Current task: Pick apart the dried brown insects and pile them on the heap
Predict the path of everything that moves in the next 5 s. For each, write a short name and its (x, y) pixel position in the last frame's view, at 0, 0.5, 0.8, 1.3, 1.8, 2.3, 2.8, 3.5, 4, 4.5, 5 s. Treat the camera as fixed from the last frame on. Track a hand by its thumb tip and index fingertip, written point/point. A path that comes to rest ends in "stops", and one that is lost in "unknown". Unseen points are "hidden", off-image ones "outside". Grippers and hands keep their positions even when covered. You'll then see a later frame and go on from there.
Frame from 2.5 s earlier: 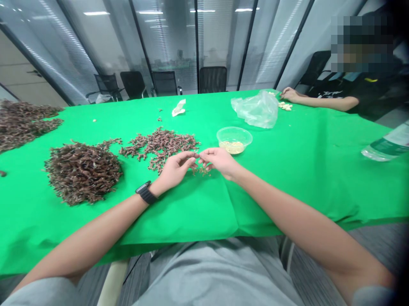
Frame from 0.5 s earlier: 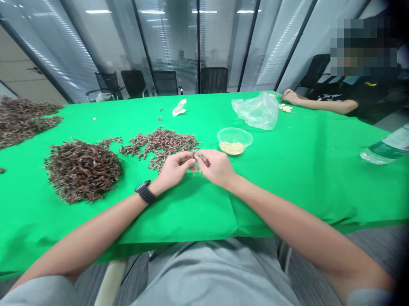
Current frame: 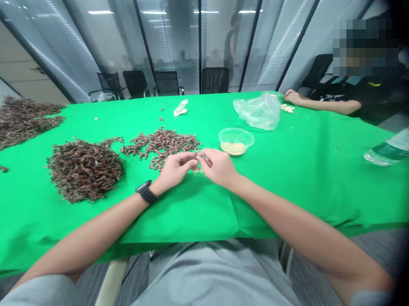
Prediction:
left hand: (199, 162)/(201, 159) (198, 164)/(201, 163) (198, 164)/(200, 162) (199, 163)/(201, 164) (200, 161)/(199, 165) (200, 162)/(199, 163) (200, 163)/(200, 165) (199, 163)/(198, 168) (200, 163)/(198, 167) (197, 165)/(198, 165) (196, 163)/(197, 163)

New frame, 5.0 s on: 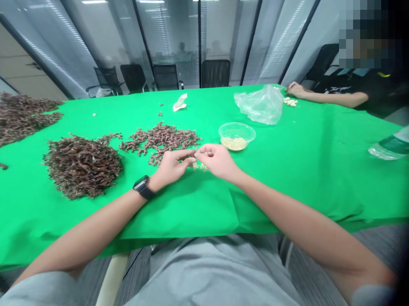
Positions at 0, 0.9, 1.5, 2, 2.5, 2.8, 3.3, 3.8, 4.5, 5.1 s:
left hand: (196, 159)/(197, 158) (197, 159)/(197, 158) (197, 159)/(197, 160) (199, 159)/(197, 164) (198, 158)/(196, 166) (197, 158)/(197, 165) (198, 158)/(198, 164) (197, 156)/(198, 152) (198, 158)/(199, 141) (198, 161)/(198, 140)

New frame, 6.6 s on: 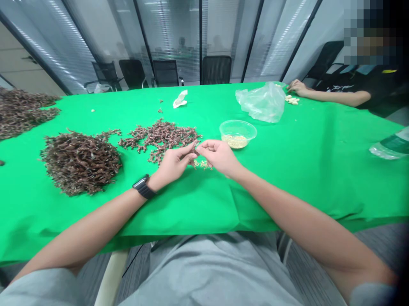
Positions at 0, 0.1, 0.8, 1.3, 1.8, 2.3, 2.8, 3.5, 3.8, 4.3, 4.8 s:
left hand: (197, 155)/(198, 143) (197, 156)/(198, 143) (200, 154)/(204, 152) (197, 155)/(197, 142) (200, 155)/(203, 155) (195, 155)/(200, 139) (197, 153)/(198, 142) (196, 156)/(200, 142) (196, 154)/(198, 142) (197, 158)/(199, 148) (195, 163)/(201, 149)

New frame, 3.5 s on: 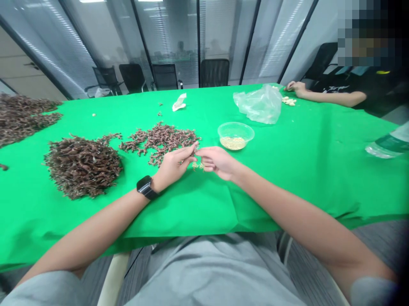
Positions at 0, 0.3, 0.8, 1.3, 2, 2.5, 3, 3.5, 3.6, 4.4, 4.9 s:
small dried brown insect: (194, 152) (195, 150) (194, 155) (194, 157) (198, 161) (196, 159) (197, 159) (193, 157) stops
left hand: (195, 158)/(199, 145) (195, 156)/(197, 144) (196, 160)/(199, 150) (194, 165)/(200, 151) (196, 166)/(199, 147) (194, 165)/(200, 148) (193, 164)/(200, 150) (195, 162)/(199, 161) (194, 160)/(199, 159) (194, 160)/(199, 151) (195, 161)/(199, 152)
right hand: (193, 153)/(203, 156) (194, 150)/(199, 152) (197, 157)/(196, 158) (194, 157)/(197, 163) (199, 165)/(200, 169) (195, 160)/(198, 169) (195, 160)/(198, 167) (198, 163)/(194, 159) (196, 161)/(192, 159) (192, 153)/(195, 162) (195, 158)/(195, 162)

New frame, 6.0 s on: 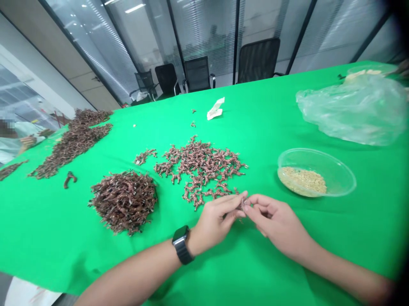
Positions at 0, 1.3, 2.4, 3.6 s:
left hand: (245, 215)/(252, 198) (237, 200)/(236, 197) (239, 209)/(237, 212) (239, 207)/(234, 209)
right hand: (241, 207)/(246, 216) (240, 212)/(244, 221) (240, 219)/(253, 233) (242, 218)/(249, 228)

